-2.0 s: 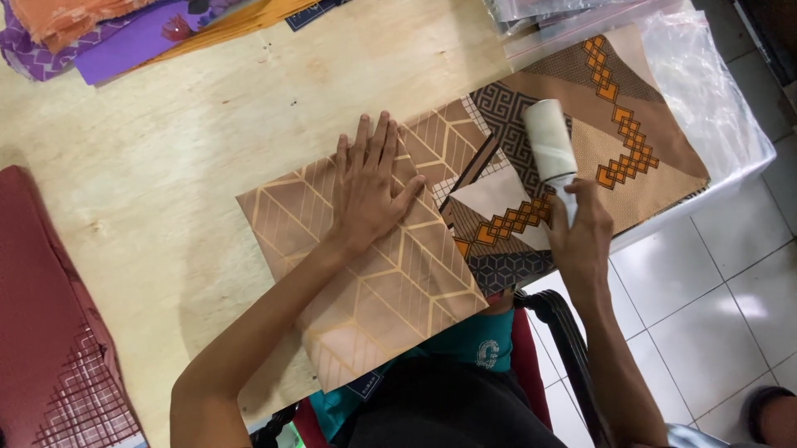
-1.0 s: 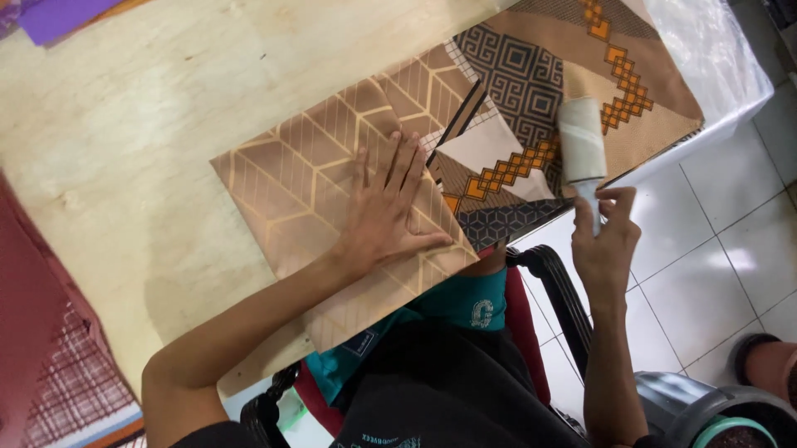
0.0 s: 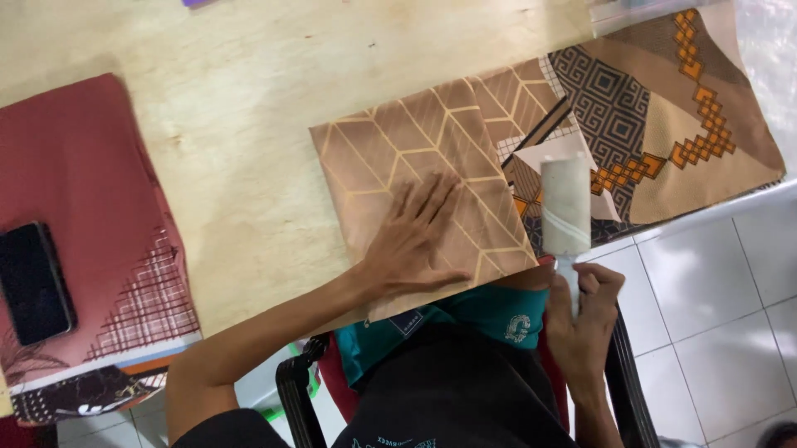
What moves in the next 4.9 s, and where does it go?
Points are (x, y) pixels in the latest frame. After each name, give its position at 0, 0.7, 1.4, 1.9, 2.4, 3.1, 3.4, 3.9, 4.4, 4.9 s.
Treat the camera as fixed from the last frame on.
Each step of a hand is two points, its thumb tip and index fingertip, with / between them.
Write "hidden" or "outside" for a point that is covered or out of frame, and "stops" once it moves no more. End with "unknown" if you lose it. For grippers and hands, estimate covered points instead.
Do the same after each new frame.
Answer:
white lint roller: (565, 217) (436, 122) (470, 94) (340, 169) (358, 202) (367, 243) (385, 291) (393, 345) (466, 245) (500, 257)
left hand: (476, 282)/(463, 185) (379, 189)/(341, 130) (376, 189)/(337, 131) (373, 107)/(381, 119) (373, 157)/(382, 140) (372, 135)/(366, 134) (374, 135)/(368, 134) (390, 146)/(372, 128) (412, 302)/(409, 241) (418, 304)/(412, 243)
right hand: (556, 272)/(573, 259) (442, 167)/(444, 157) (476, 150)/(484, 134) (382, 178)/(376, 156) (405, 210)/(397, 196) (416, 242)/(395, 228) (438, 277)/(418, 270) (446, 339)/(428, 320) (468, 321)/(479, 307) (510, 320)/(510, 305)

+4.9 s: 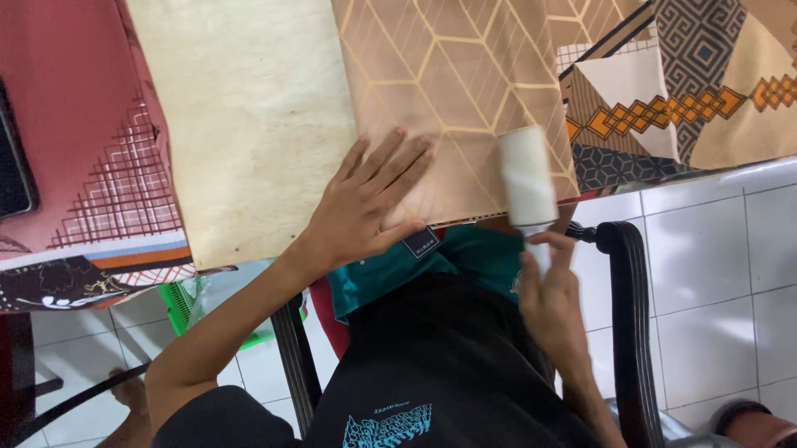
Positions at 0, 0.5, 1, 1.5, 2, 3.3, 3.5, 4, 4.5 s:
white lint roller: (529, 189) (496, 196) (527, 190) (501, 77) (369, 23) (386, 105) (396, 163) (407, 157) (413, 267)
left hand: (432, 229)/(434, 157) (434, 244)/(445, 168) (430, 244)/(442, 171) (451, 251)/(476, 188) (451, 230)/(484, 186) (402, 29)/(421, 5) (392, 42)/(419, 9) (373, 37)/(420, 12) (363, 33)/(418, 14)
right hand: (529, 259)/(532, 244) (505, 260)/(491, 254) (533, 255)/(519, 252) (531, 137)/(543, 102) (412, 34)/(426, 12) (436, 124)/(428, 99) (446, 172)/(433, 153) (464, 172)/(449, 141) (460, 261)/(450, 236)

